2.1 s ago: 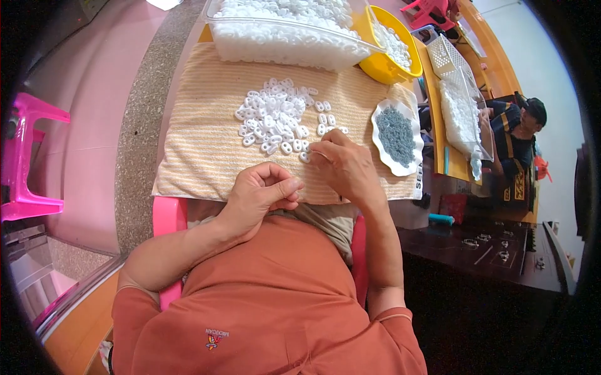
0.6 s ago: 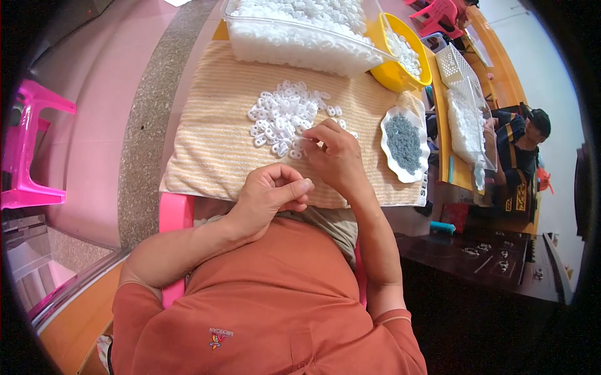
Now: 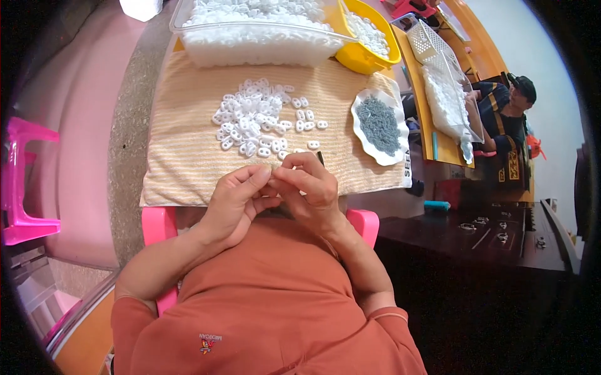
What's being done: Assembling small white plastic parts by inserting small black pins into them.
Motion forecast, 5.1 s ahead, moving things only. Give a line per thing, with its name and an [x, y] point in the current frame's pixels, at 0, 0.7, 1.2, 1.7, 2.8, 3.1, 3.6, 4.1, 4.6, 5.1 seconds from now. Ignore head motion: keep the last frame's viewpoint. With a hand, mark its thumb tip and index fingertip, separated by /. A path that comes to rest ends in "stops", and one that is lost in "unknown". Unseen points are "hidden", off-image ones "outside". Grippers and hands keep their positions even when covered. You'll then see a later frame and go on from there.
small white plastic insert: [272, 172] [285, 182] stops
small dark metal spring pin: hidden hidden hidden [299, 173] hidden hidden [287, 181] hidden hidden hidden
left hand: [262, 171]/[273, 173] [276, 182]/[277, 178] stops
right hand: [278, 182]/[276, 169] [342, 157]/[341, 148] [342, 158]/[342, 154] [308, 179]/[305, 174] [289, 191]/[287, 186] [289, 187]/[286, 186] [293, 182]/[290, 183] [292, 183]/[289, 183] stops

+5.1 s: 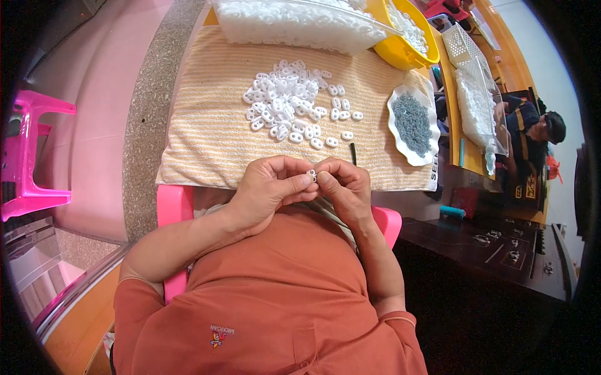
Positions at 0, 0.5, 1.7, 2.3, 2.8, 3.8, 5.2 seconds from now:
right hand: [321, 174]/[315, 176] [317, 175]/[313, 177] [328, 148]/[329, 140] [327, 137]/[327, 128] [309, 130]/[307, 124] [362, 140]/[362, 132] [363, 155]/[364, 142]

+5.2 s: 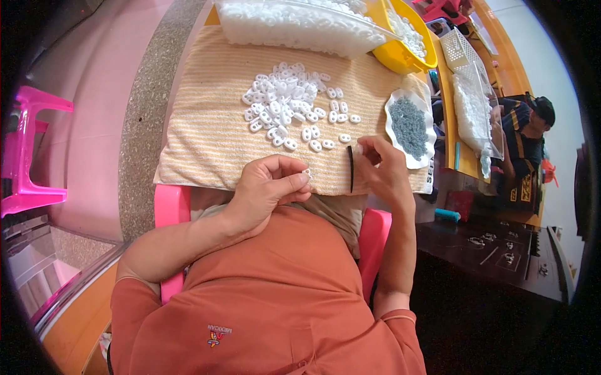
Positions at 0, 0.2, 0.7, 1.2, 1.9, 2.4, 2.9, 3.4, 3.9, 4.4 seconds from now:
white oval two-hole plastic shell: [361, 146] [341, 166] [322, 173] [322, 174] [322, 173] [321, 174] [322, 174] [321, 174] [317, 176] [318, 178]
right hand: [360, 157]/[360, 145] [342, 173]/[341, 156] [324, 182]/[319, 161] [323, 182]/[320, 162] [324, 181]/[320, 164] [323, 182]/[319, 165] [325, 183]/[319, 165] [323, 182]/[318, 165] [318, 186]/[315, 167] [318, 187]/[314, 168]

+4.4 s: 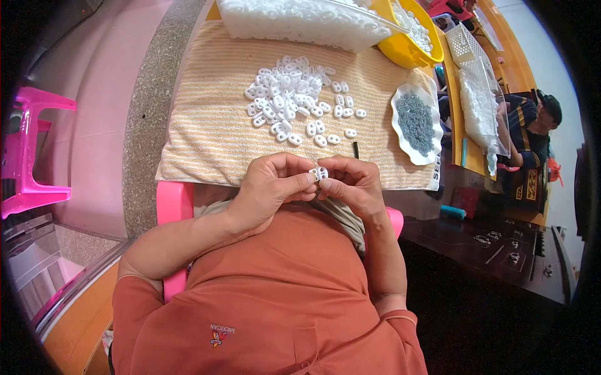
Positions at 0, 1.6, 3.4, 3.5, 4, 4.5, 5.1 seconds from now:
small white plastic insert: [316, 173] [318, 177] [317, 181] [317, 181] [316, 183] [319, 180] [321, 185]
white oval two-hole plastic shell: [323, 173] [323, 177] [322, 180] [322, 180] [321, 182] [325, 180] [325, 185]
left hand: [310, 175]/[314, 169] [311, 176]/[314, 172] [312, 181]/[315, 177] [311, 181]/[314, 178] [311, 182]/[314, 177] [312, 179]/[316, 175] [316, 185]/[312, 183]
right hand: [324, 183]/[319, 163] [324, 186]/[319, 167] [324, 190]/[320, 172] [323, 190]/[319, 173] [322, 192]/[318, 173] [324, 189]/[321, 172] [322, 197]/[319, 174]

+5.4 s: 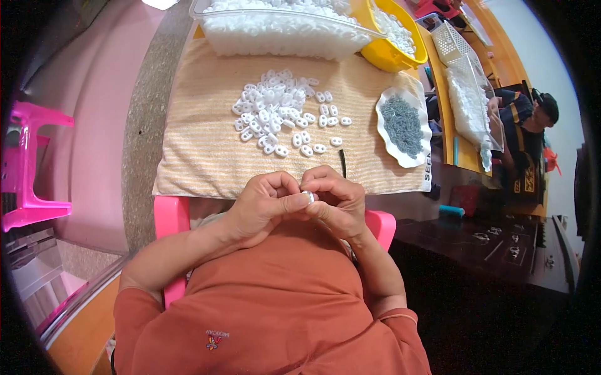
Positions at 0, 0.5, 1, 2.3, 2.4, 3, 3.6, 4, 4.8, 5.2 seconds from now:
small white plastic insert: hidden hidden hidden hidden hidden hidden hidden [318, 114] [304, 186] [304, 189]
left hand: [302, 197]/[298, 194] [301, 196]/[293, 191] [306, 201]/[290, 196] [301, 192]/[300, 188] [301, 189]/[299, 187] [302, 189]/[299, 188] [302, 186]/[299, 186] [299, 184]/[298, 182] [299, 192]/[302, 179] [299, 194]/[302, 184]
right hand: [308, 208]/[304, 188] [308, 210]/[303, 184] [306, 213]/[303, 188] [436, 50]/[441, 41] [417, 59]/[421, 49] [333, 116]/[331, 105] [316, 97]/[313, 89] [325, 121]/[326, 113] [313, 187]/[305, 180] [340, 167]/[346, 160]

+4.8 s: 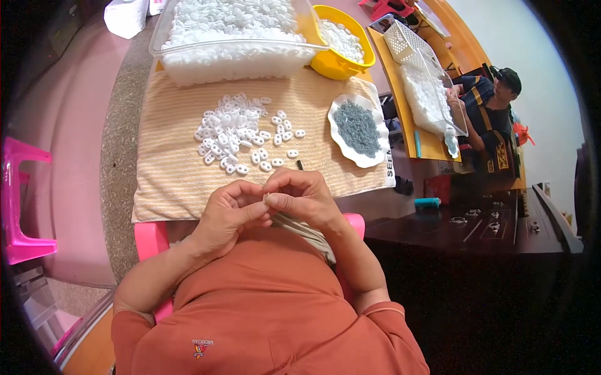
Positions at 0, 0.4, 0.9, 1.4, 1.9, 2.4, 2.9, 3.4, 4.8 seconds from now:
right hand: [273, 197]/[265, 192] [299, 176]/[303, 169] [348, 155]/[356, 144] [339, 153]/[351, 142] [342, 155]/[349, 147] [355, 147]/[357, 141] [348, 120]/[354, 119] [351, 127]/[354, 125] [279, 213]/[276, 203]

